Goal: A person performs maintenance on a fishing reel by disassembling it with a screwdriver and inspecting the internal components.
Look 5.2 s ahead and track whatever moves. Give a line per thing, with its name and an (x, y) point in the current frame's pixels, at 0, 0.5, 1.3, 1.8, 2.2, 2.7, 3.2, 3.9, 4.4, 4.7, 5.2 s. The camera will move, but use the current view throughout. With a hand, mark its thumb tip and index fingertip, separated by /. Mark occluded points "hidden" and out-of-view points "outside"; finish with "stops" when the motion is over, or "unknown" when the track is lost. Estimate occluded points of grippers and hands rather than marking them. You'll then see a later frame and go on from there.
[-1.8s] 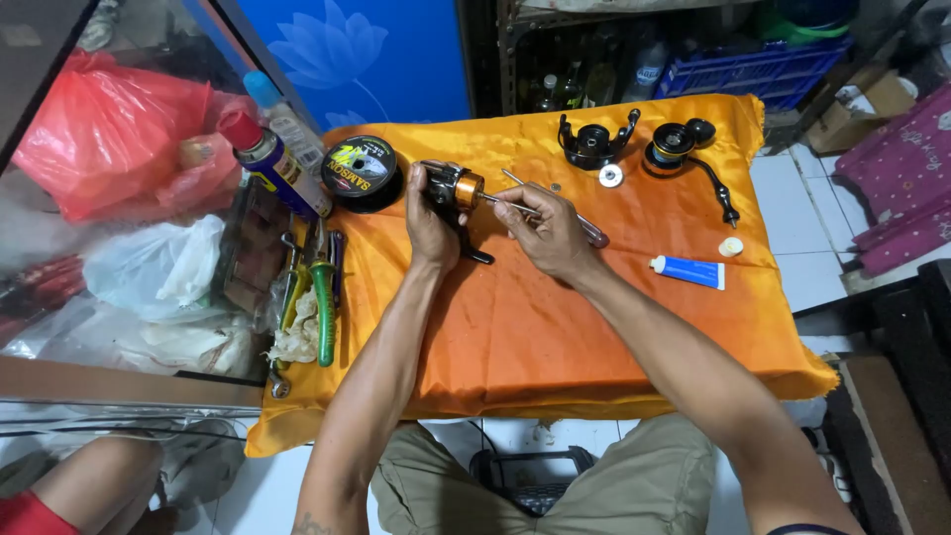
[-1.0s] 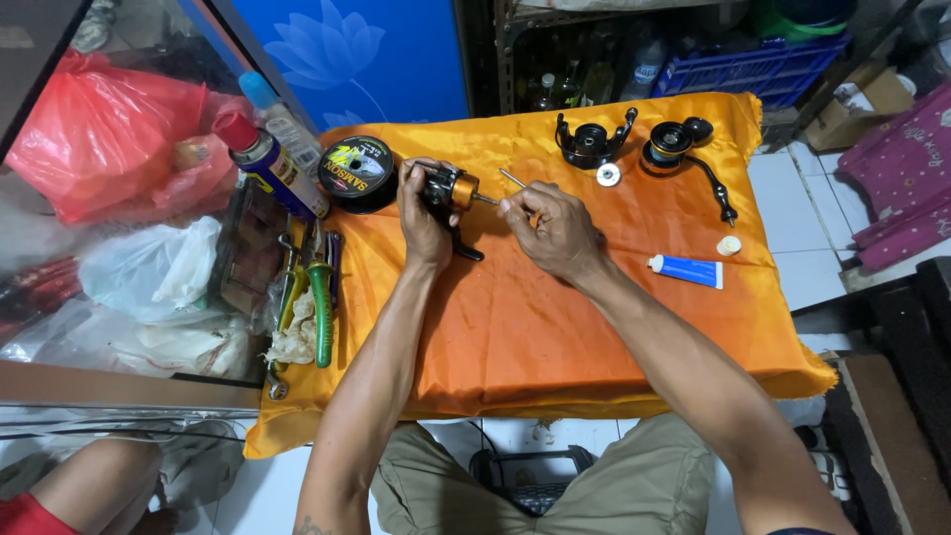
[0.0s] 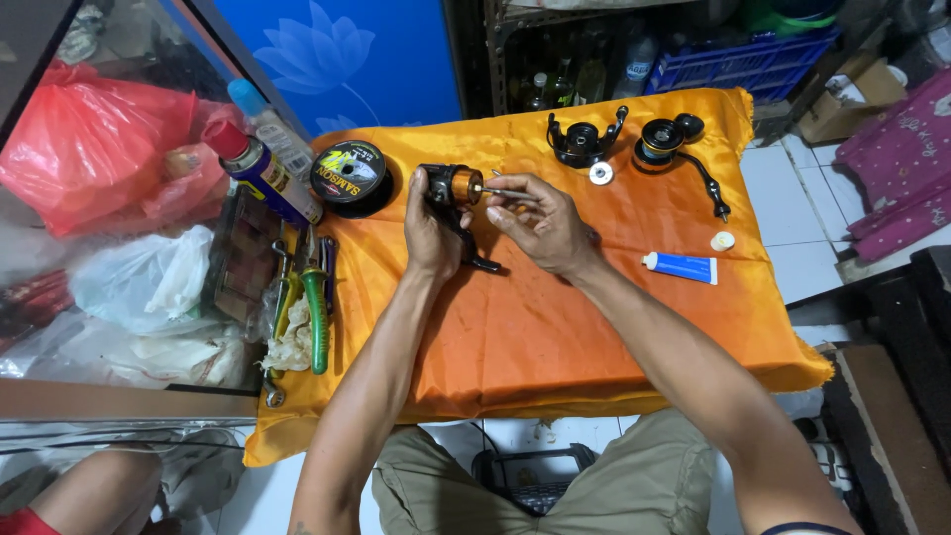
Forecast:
black and gold fishing reel body: (452, 189) (486, 197) (486, 195) (484, 195) (483, 196) (483, 197) (480, 196) stops
left hand: (419, 169)/(435, 176) (472, 181)/(477, 192) (467, 177)/(475, 193) (468, 177)/(475, 192) (464, 178)/(471, 192) stops
right hand: (489, 212)/(490, 188) (510, 181)/(513, 175) (514, 183)/(511, 172) (514, 184)/(511, 175) (514, 186)/(513, 177) (516, 185)/(515, 179) (512, 188)/(510, 177) (510, 186)/(509, 177) (512, 187)/(513, 184) (508, 187)/(506, 179) (508, 189)/(504, 179)

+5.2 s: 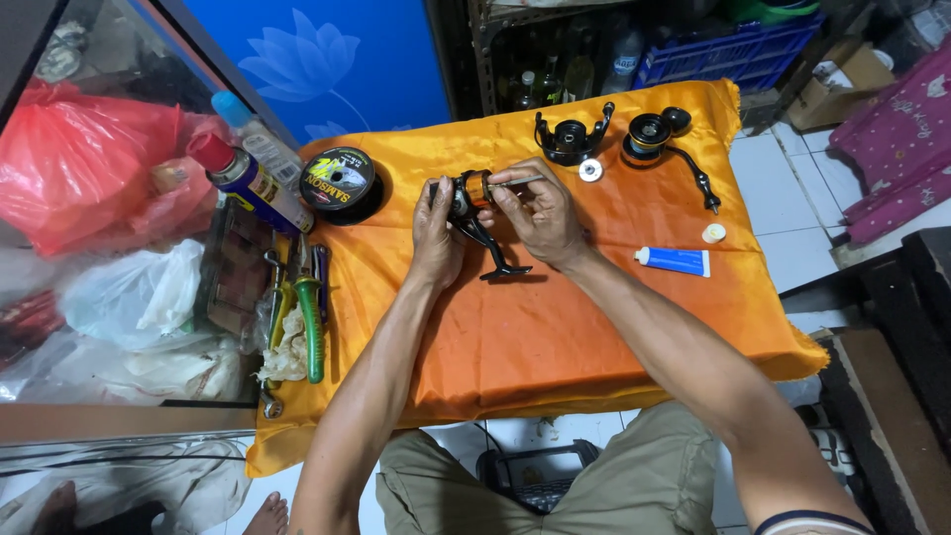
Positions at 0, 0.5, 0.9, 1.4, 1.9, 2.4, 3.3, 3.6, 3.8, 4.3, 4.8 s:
black and gold fishing reel body: (465, 195) (466, 196) (464, 194) (463, 195) (441, 186) (447, 193) (448, 191) (447, 192) (447, 194) (440, 207) (441, 205)
left hand: (449, 175)/(456, 190) (450, 177)/(459, 191) (448, 177)/(457, 190) (447, 176)/(457, 191) (422, 169)/(436, 185) (420, 171)/(442, 172) (423, 176)/(442, 168) (430, 181)/(443, 170) (426, 184)/(425, 165) (396, 195)/(422, 186) (397, 190)/(424, 181)
right hand: (497, 188)/(492, 178) (496, 186)/(497, 178) (497, 183)/(494, 174) (494, 186)/(492, 175) (489, 194)/(511, 156) (486, 202)/(481, 198) (487, 206)/(486, 201) (488, 203)/(487, 203) (487, 208)/(491, 216) (475, 224)/(479, 220) (475, 220)/(478, 220)

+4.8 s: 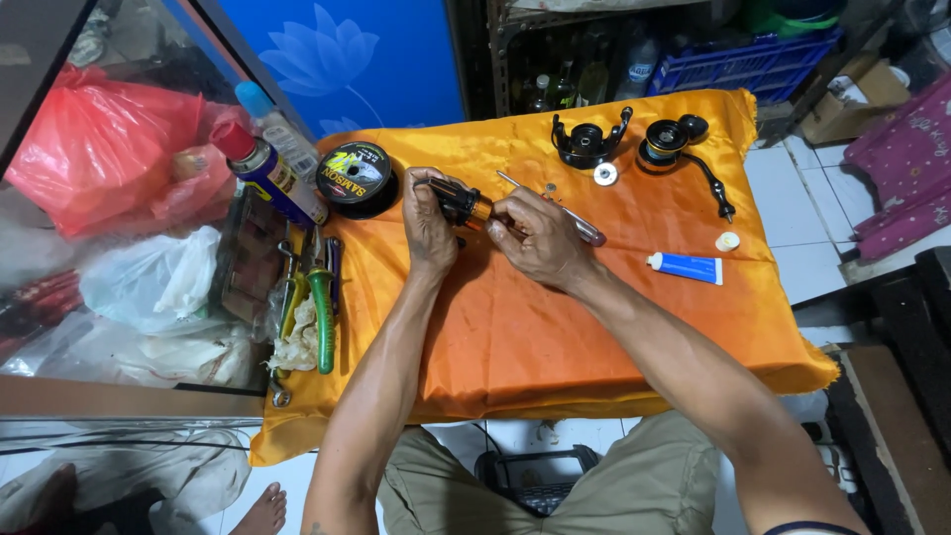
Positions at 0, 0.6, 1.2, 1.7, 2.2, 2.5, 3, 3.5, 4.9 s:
black and gold fishing reel body: (459, 204) (458, 198) (457, 208) (454, 210) (460, 197) (460, 196) (461, 192) (476, 188) (487, 202)
left hand: (416, 186)/(443, 178) (480, 212)/(458, 178) (472, 208)/(474, 198) (468, 222)/(464, 193) (452, 208)/(451, 161) (444, 205)/(447, 171) (450, 200)/(440, 159) (474, 195)/(462, 157) (487, 207)/(482, 165)
right hand: (492, 220)/(495, 219) (502, 210)/(498, 214) (499, 211)/(489, 209) (498, 214)/(486, 210) (495, 220)/(497, 219) (497, 212)/(500, 223) (495, 214)/(498, 209) (492, 209)/(500, 174) (515, 190)/(509, 185)

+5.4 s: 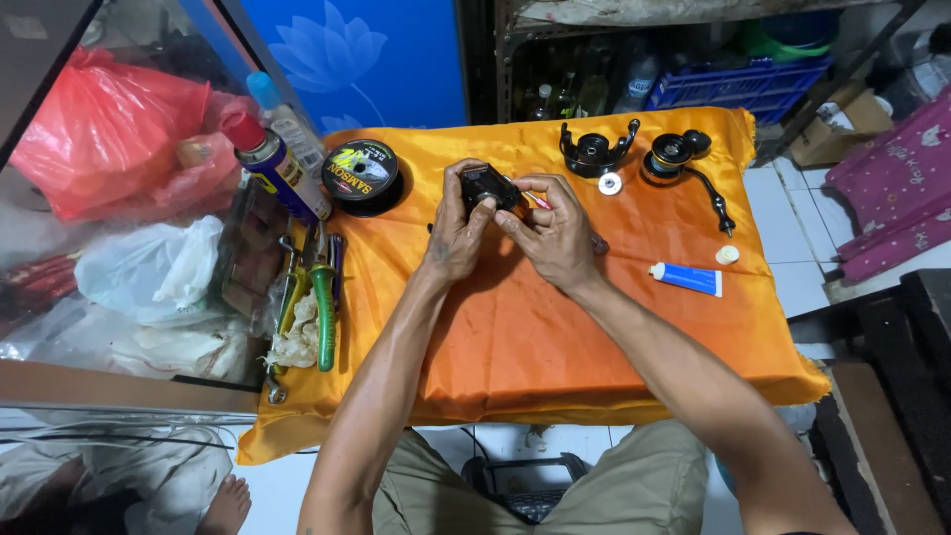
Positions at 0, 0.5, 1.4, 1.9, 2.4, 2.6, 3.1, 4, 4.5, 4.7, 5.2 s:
black and gold fishing reel body: (490, 195) (486, 197) (444, 223) (473, 221) (462, 212) (458, 212) (462, 209) (480, 197) (472, 204) (466, 208) (480, 191)
left hand: (488, 197)/(482, 159) (481, 199)/(473, 161) (420, 190)/(453, 191) (463, 187)/(486, 196) (446, 175)/(473, 186) (440, 175)/(470, 185) (443, 177)/(472, 186) (462, 160)/(479, 180) (444, 164)/(479, 175) (433, 169)/(478, 184) (475, 188)/(482, 165)
right hand: (500, 213)/(516, 181) (493, 214)/(509, 187) (462, 265)/(468, 242) (481, 236)/(492, 225) (479, 241)/(487, 217) (475, 241)/(480, 217) (476, 241)/(477, 220) (496, 221)/(510, 192) (499, 227)/(498, 205) (487, 242)/(492, 209) (510, 208)/(513, 183)

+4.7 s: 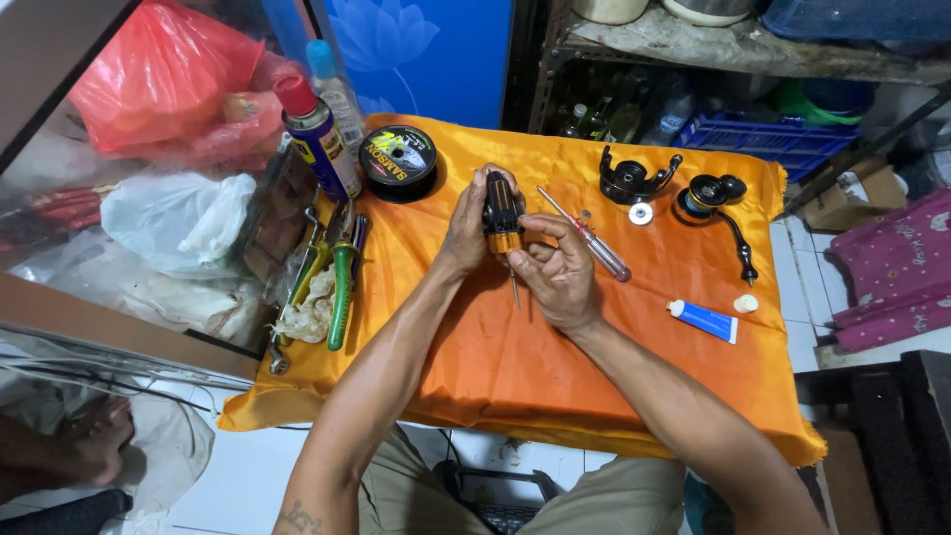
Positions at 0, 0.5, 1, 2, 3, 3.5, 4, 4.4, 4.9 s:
black and gold fishing reel body: (501, 214) (516, 199) (518, 197) (497, 178) (535, 222) (545, 230) (541, 226) (537, 231) (534, 232)
left hand: (477, 170)/(517, 192) (512, 195)/(522, 174) (525, 199)/(512, 170) (499, 182)/(484, 168) (551, 224)/(523, 220) (559, 232)/(536, 232) (546, 230)/(526, 197) (552, 232)/(532, 195) (552, 237)/(524, 203)
right hand: (515, 251)/(526, 219) (544, 222)/(550, 197) (536, 220)/(550, 190) (555, 198)/(595, 159) (553, 214)/(551, 172) (538, 235)/(553, 190) (533, 230)/(552, 179) (556, 226)/(553, 176) (573, 195)/(550, 174)

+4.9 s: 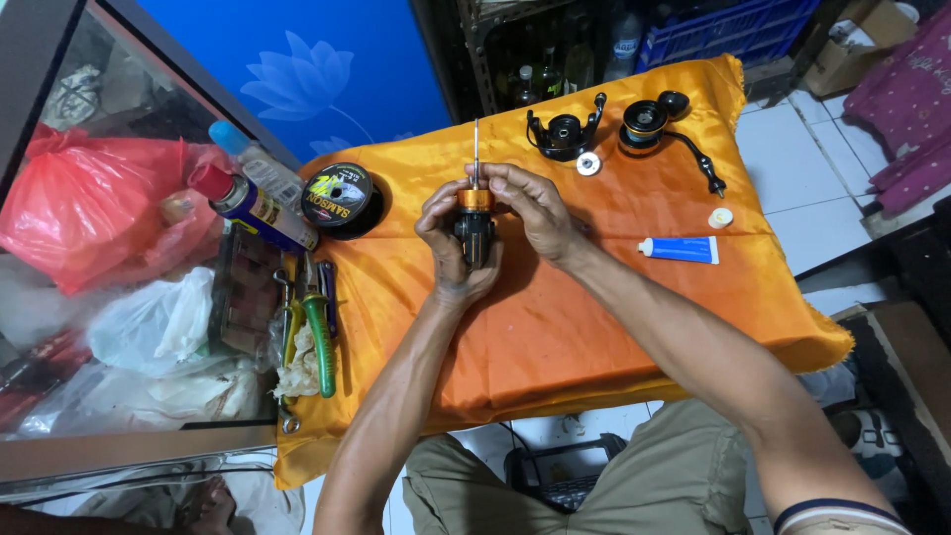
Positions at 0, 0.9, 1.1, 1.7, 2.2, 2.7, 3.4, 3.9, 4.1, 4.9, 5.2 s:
black and gold fishing reel body: (474, 224) (464, 215) (469, 215) (474, 216) (468, 217) (466, 215) (461, 205) (456, 211) (455, 214) (448, 200) (441, 198)
left hand: (495, 222)/(453, 201) (484, 218)/(445, 184) (486, 214)/(452, 182) (486, 215)/(466, 181) (489, 215)/(451, 183) (491, 217)/(445, 181) (489, 219)/(448, 170) (453, 214)/(456, 173) (449, 214)/(456, 175) (459, 207)/(414, 176) (449, 202)/(392, 165)
right hand: (494, 177)/(470, 164) (473, 212)/(466, 169) (474, 214)/(466, 167) (488, 207)/(473, 162) (483, 213)/(470, 169) (485, 202)/(471, 164) (488, 194)/(481, 163) (480, 211)/(478, 177) (470, 224)/(470, 183) (490, 186)/(482, 175) (493, 186)/(491, 160)

